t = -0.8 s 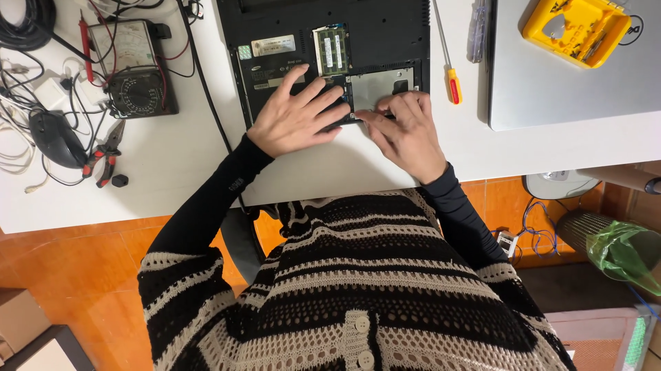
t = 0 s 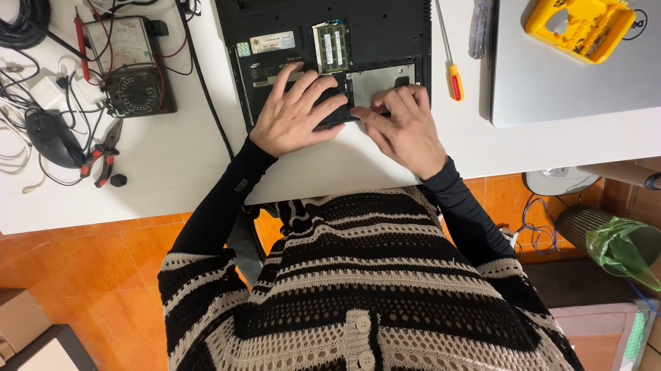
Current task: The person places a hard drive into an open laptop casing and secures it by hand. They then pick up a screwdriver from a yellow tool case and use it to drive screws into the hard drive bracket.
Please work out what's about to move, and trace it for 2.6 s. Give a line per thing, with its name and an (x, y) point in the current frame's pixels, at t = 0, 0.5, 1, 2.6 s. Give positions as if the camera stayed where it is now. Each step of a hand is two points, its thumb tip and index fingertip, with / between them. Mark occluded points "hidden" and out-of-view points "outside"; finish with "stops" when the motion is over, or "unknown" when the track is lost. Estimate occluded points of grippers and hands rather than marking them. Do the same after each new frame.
silver hard drive in bracket: (383, 88) (379, 88) hidden (369, 81)
thick black cable: (210, 101) (210, 101) (210, 101) (353, 139)
left hand: (342, 125)/(340, 99) (344, 129)/(342, 97) (342, 142)/(332, 106) (290, 180)/(279, 180)
right hand: (363, 125)/(355, 111) (355, 119)/(355, 108) (347, 96)/(341, 83) outside

